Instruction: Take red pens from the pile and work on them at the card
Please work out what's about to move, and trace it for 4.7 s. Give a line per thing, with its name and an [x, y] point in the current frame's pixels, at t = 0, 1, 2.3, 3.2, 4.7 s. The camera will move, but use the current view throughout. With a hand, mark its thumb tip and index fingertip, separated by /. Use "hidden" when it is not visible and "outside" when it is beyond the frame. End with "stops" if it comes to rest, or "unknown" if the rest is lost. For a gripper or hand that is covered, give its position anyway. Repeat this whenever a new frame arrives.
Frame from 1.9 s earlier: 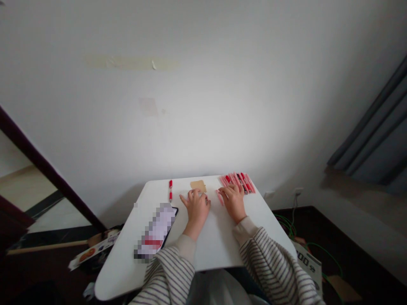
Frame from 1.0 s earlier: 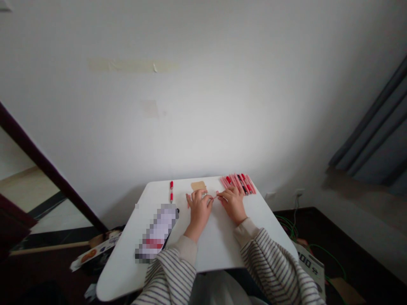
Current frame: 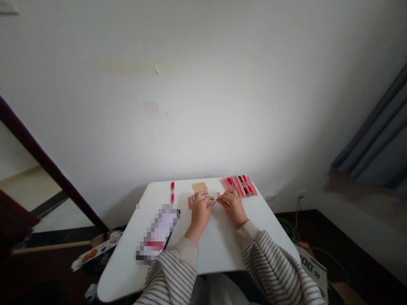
pink pen: [215, 199] [207, 197] [205, 201] [204, 201] [196, 201]
left hand: [213, 202]/[214, 200] [205, 199]/[206, 198] [207, 203]/[205, 203] [204, 202]/[205, 204] [197, 201]/[198, 202]
right hand: [219, 199]/[216, 200] [223, 197]/[221, 196] [223, 195]/[222, 194] [220, 202]/[216, 201] [225, 196]/[223, 196]

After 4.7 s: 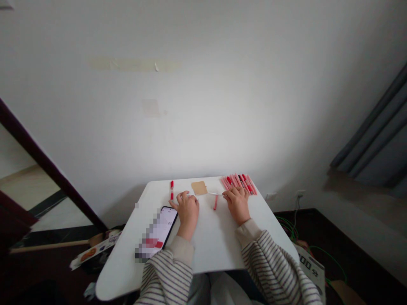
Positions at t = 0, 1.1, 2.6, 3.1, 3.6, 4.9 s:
pink pen: [195, 200] [202, 199] [201, 196] [208, 199] [203, 194] [208, 197]
pink pen barrel piece: [216, 202] [216, 202] [216, 202] [216, 202] [216, 202] [219, 195]
left hand: [195, 201]/[197, 201] [202, 200]/[204, 200] [199, 199]/[200, 196] [207, 201]/[207, 199] [199, 198]/[199, 197] [203, 199]/[203, 197]

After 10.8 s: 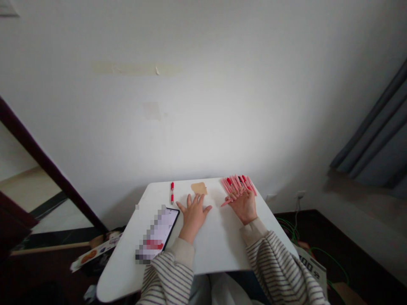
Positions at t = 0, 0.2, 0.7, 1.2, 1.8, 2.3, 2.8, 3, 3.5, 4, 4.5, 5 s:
tan card: [199, 188] [199, 188] [206, 198] [213, 203] [217, 205] [217, 205] [217, 204] [213, 202] [204, 195] stops
pink pen: [230, 200] [230, 200] [229, 194] [228, 193] [226, 195] [227, 194] [228, 193] [230, 192] [229, 195] [233, 198] [231, 197] [235, 180]
left hand: [209, 206]/[204, 195] [209, 206]/[204, 195] [206, 205]/[209, 203] [210, 208]/[210, 202] [214, 210]/[212, 203] [214, 210]/[212, 204] [214, 210]/[212, 204] [210, 206]/[209, 200] [202, 198]/[201, 194] [205, 200]/[204, 195] [207, 201]/[206, 196] [227, 202]/[225, 194]
right hand: [244, 186]/[243, 194] [245, 185]/[241, 191] [234, 188]/[236, 192] [223, 194]/[222, 194] [219, 196]/[218, 200] [220, 195]/[219, 200] [222, 194]/[221, 198] [224, 192]/[221, 194] [227, 191]/[222, 193] [245, 183]/[239, 198] [237, 185]/[229, 189] [234, 183]/[233, 180]

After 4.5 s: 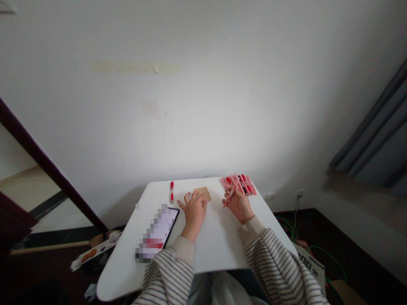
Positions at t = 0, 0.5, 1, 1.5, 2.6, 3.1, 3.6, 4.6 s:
pink pen: [230, 196] [234, 179] [237, 182] [236, 183] hidden hidden hidden hidden
red pen with clear barrel: [172, 192] [172, 192] [172, 192] [172, 192] [186, 187] [210, 198] stops
red pen cap section: [172, 185] [172, 185] [172, 185] [172, 185] [189, 183] [219, 196] stops
left hand: [206, 201]/[205, 195] [226, 201]/[224, 193] [234, 193]/[234, 187] [231, 191]/[232, 187] [182, 194]/[184, 188] [203, 199]/[207, 193] [202, 200]/[204, 201] [200, 200]/[202, 202]
right hand: [236, 184]/[228, 188] [233, 182]/[232, 180] [235, 180]/[236, 179] [236, 180]/[235, 178] [217, 193]/[211, 189] [218, 195]/[216, 194] [221, 194]/[219, 195] [220, 197]/[221, 192]

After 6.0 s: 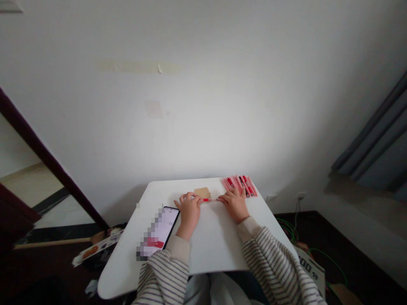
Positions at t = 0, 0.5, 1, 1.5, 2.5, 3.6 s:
red pen with clear barrel: [209, 200] [204, 197] [199, 195] [191, 195] [192, 191] [192, 191]
red pen cap section: [221, 199] [227, 194] [231, 191] [230, 192] [221, 200] [226, 196]
left hand: [201, 200]/[202, 201] [197, 199]/[198, 199] [192, 199]/[192, 200] [189, 203]/[186, 203] [211, 204]/[211, 202] [206, 204]/[207, 203]
right hand: [219, 199]/[219, 196] [227, 194]/[226, 193] [231, 192]/[231, 189] [230, 192]/[230, 190] [220, 199]/[219, 198] [227, 194]/[224, 194]

